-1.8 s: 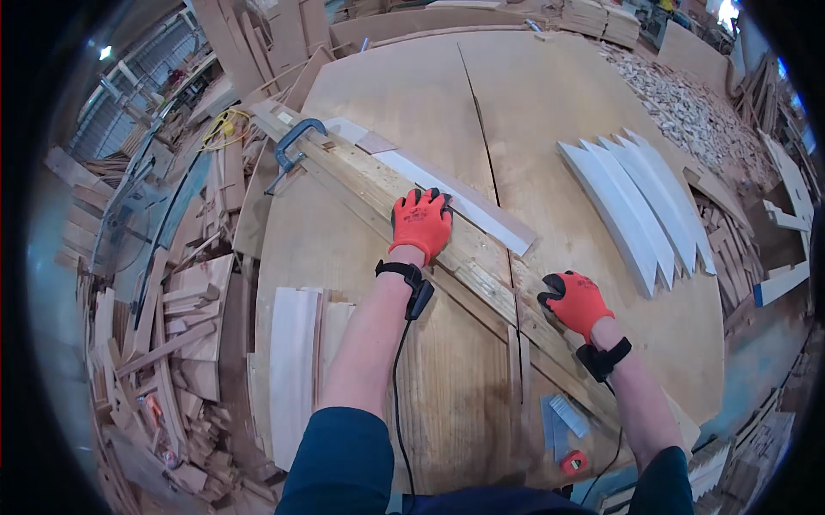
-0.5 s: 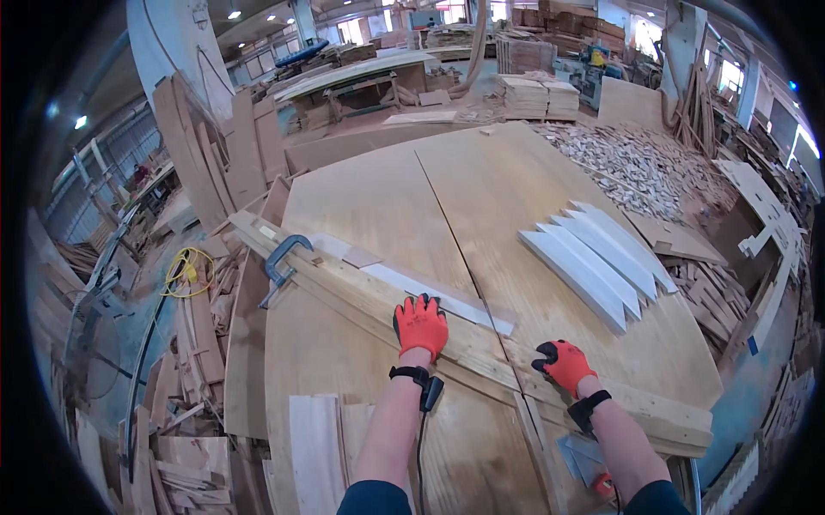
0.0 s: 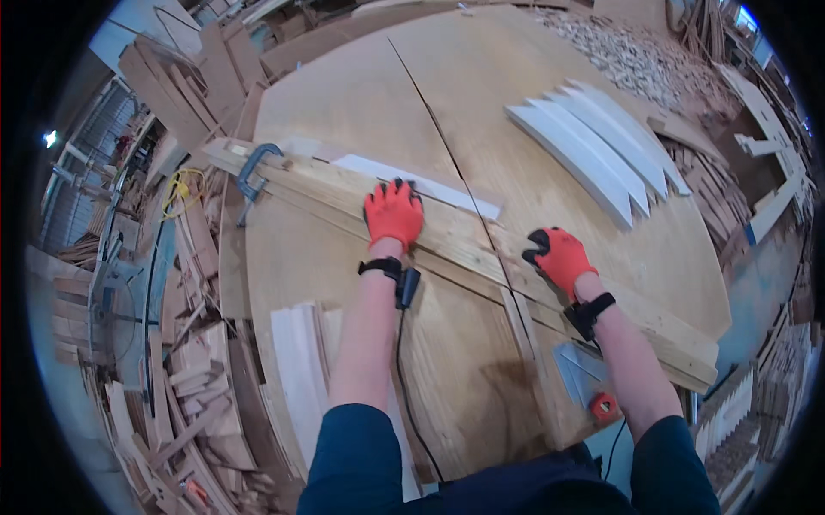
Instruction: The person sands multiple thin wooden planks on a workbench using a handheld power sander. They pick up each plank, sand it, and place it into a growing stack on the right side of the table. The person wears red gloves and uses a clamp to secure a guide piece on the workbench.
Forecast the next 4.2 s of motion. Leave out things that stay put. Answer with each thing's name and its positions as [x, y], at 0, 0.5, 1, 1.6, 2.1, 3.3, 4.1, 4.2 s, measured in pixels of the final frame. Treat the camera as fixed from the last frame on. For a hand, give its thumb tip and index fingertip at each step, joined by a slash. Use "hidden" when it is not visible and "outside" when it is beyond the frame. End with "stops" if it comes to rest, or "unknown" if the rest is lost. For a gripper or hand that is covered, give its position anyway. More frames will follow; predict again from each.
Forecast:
pale wooden plank: [415, 184] [434, 269] [422, 273] [427, 264] [581, 222] [670, 199] stops
whitish wooden plank: [338, 360] [338, 360] [338, 360] [338, 360] [384, 463] [499, 298] [559, 304] [559, 304]
small pale wood offcut: [490, 210] [511, 293] [624, 165] hidden hidden hidden hidden hidden
sliding plywood table with clamped guide: [474, 234] [492, 326] [492, 326] [492, 326] [492, 326] [492, 326] [499, 328] [498, 329]
left hand: [415, 198]/[405, 184] [432, 285]/[416, 263] [453, 325]/[430, 299] [437, 464]/[386, 455] [387, 473]/[371, 455] [541, 331]/[544, 297] [418, 334]/[392, 315] [418, 334]/[393, 314]
right hand: [528, 255]/[533, 239] [525, 300]/[537, 274] [617, 169]/[631, 154] [494, 285]/[491, 247] [612, 258]/[615, 222] [619, 307]/[615, 276] [568, 330]/[567, 300] [571, 330]/[570, 301]

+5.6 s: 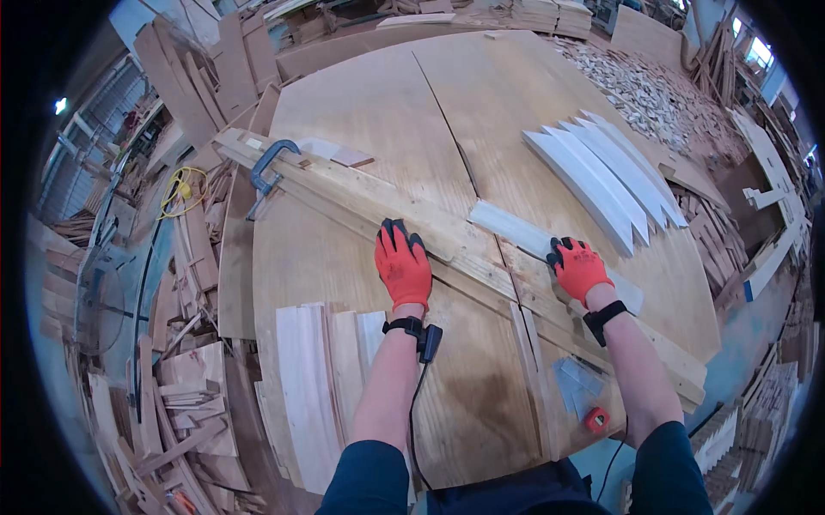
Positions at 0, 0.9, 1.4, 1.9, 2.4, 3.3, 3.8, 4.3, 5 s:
whitish wooden plank: [559, 254] [549, 240] [555, 284] [584, 311] [586, 337] [498, 311] [450, 294] [444, 291] [451, 282]
triangular wood offcut: hidden hidden [470, 241] [470, 241] [478, 300] hidden hidden hidden hidden
sliding plywood table with clamped guide: [477, 247] [464, 235] [474, 292] [494, 364] stops
left hand: [414, 242]/[393, 223] [402, 232]/[383, 214] [404, 272]/[384, 252] [410, 331]/[390, 309] [497, 333]/[472, 312] [469, 335]/[464, 305] [451, 320]/[442, 296] [439, 317]/[426, 294] [448, 310]/[434, 286]
right hand: [556, 265]/[559, 247] [538, 250]/[540, 233] [548, 295]/[554, 269] [559, 339]/[563, 311] [617, 417]/[639, 387] [559, 369]/[574, 333] [533, 341]/[526, 320] [542, 388]/[545, 366] [537, 390]/[548, 370]

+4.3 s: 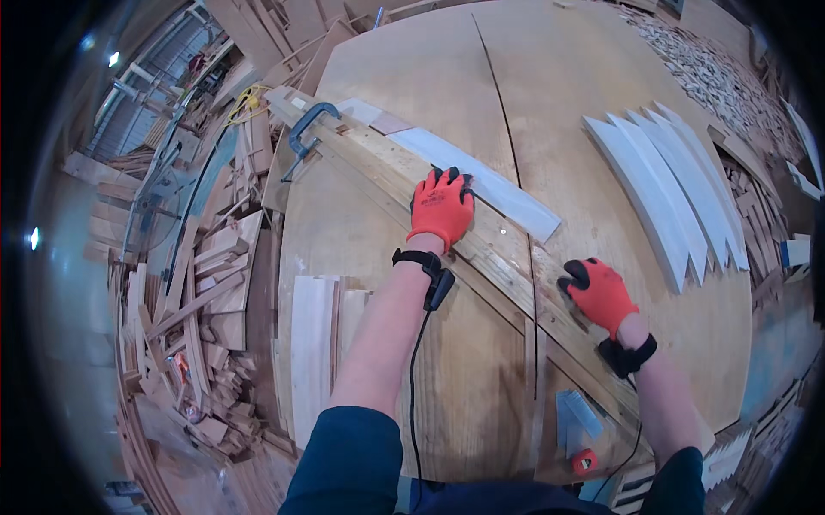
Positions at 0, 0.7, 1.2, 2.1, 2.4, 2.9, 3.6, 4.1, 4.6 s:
whitish wooden plank: [477, 178] [486, 169] [489, 165] [483, 169] [480, 170] [469, 162] [458, 155] [513, 169] [706, 157]
left hand: [468, 194]/[459, 176] [478, 190]/[468, 172] [479, 186]/[471, 165] [476, 190]/[461, 170] [472, 190]/[459, 173] [475, 188]/[465, 173] [387, 344]/[352, 315] [359, 375]/[311, 350] [326, 371]/[299, 349]
right hand: [566, 285]/[572, 263] [563, 298]/[577, 278] [567, 292]/[580, 272] [577, 290]/[583, 278] [555, 237]/[568, 225] [553, 227]/[562, 209] [502, 201]/[506, 164] [568, 220]/[569, 180] [734, 217]/[737, 191]

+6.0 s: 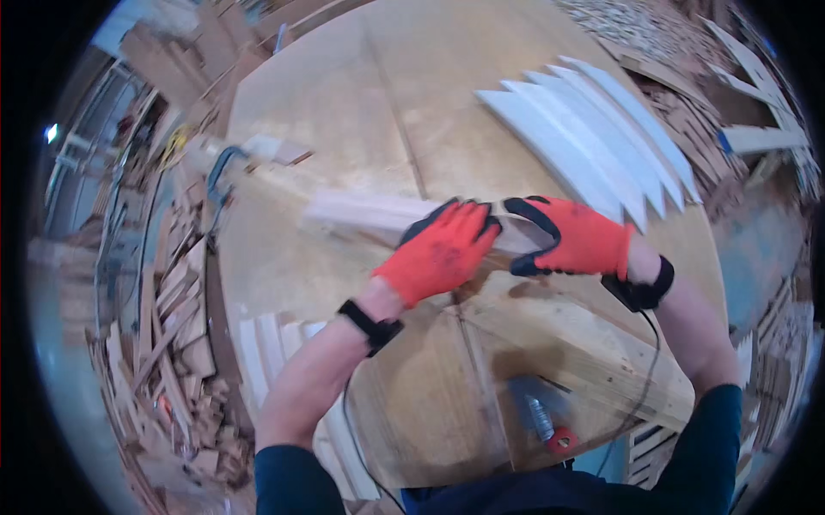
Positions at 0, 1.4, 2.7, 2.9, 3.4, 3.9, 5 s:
pinkish wooden plank: [425, 221] [477, 230] [503, 252] [503, 254] [508, 252] [513, 239] [533, 226]
left hand: [474, 249]/[491, 222] [353, 219]/[350, 201] [361, 214]/[360, 203] [365, 212]/[364, 203] [369, 209]/[368, 198] [369, 208]/[368, 196] [369, 224]/[358, 212]
right hand: [530, 253]/[519, 200] [523, 260]/[526, 221] [533, 282]/[538, 249] [531, 282]/[538, 252] [531, 278]/[540, 250] [534, 266]/[542, 236] [535, 256]/[543, 224]

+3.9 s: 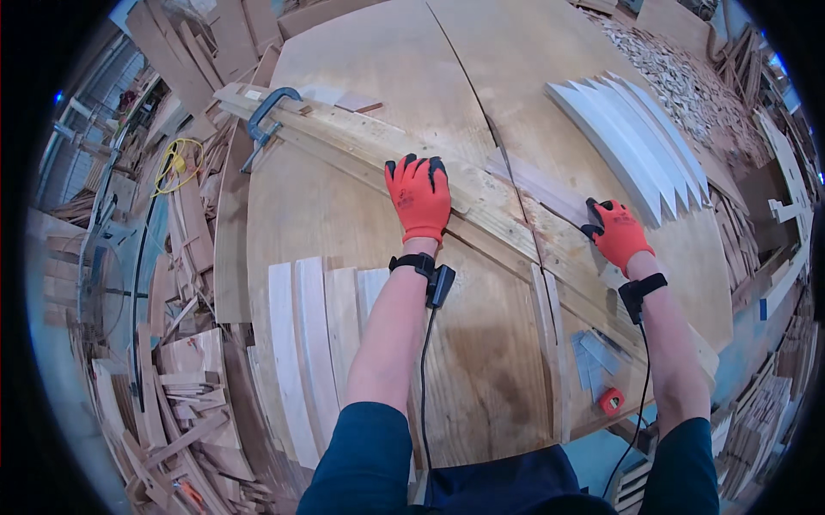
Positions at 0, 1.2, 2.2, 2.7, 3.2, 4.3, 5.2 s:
pinkish wooden plank: [572, 209] [596, 180] [597, 147] [488, 143] [474, 133] [434, 76] [429, 71]
sliding plywood table with clamped guide: [500, 206] [540, 187] [540, 187] [540, 187] [540, 187] [472, 89] [461, 79]
left hand: [439, 167]/[436, 159] [444, 177]/[428, 169] [620, 169]/[604, 125] [468, 175]/[456, 151] [467, 163]/[456, 147] [428, 86]/[421, 84] [422, 80]/[411, 74]
right hand: [594, 234]/[595, 207] [597, 219]/[598, 191] [644, 247]/[645, 210] [583, 203]/[568, 177] [568, 186]/[556, 162] [532, 118]/[540, 118] [521, 101]/[526, 101]

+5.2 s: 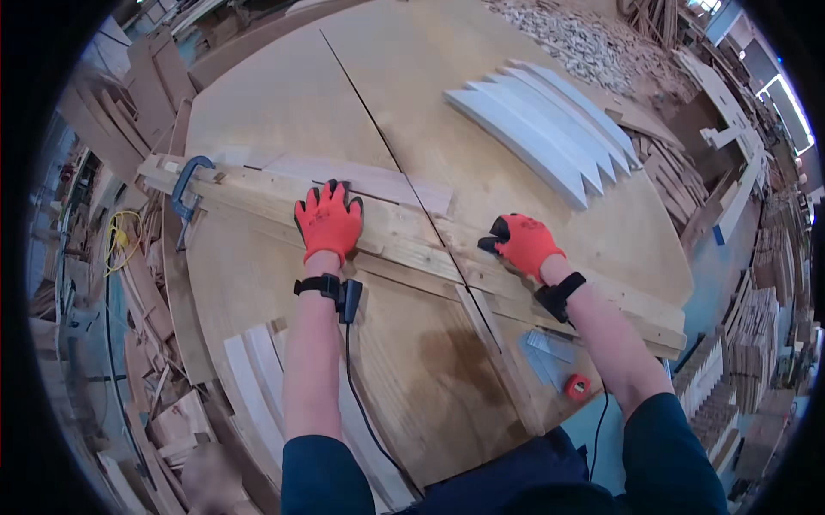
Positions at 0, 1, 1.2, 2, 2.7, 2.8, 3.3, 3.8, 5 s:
pinkish wooden plank: [361, 179] [396, 304] [387, 328] [413, 306] [668, 233] [653, 240] stops
tan wooden plank: outside outside outside outside outside outside [511, 455] [559, 398] [522, 347]
small pinkish wood offcut: [434, 198] [487, 335] [511, 385] hidden hidden hidden hidden hidden hidden
sliding plywood table with clamped guide: [412, 232] [473, 407] [473, 407] [473, 407] [473, 407] [473, 407] [473, 407] [473, 407] [454, 377]
left hand: [355, 202]/[338, 183] [408, 354]/[385, 331] [413, 379]/[389, 359] [404, 512]/[363, 514] outside outside/[396, 513] [510, 443]/[518, 427] [533, 418]/[539, 397] [397, 392]/[369, 379]
right hand: [495, 242]/[500, 233] [500, 357]/[514, 335] [543, 382]/[547, 371] [488, 362]/[483, 325] [682, 298]/[690, 274] [672, 313]/[682, 290] [610, 381]/[627, 354] [594, 413]/[598, 388] [537, 363]/[535, 338]

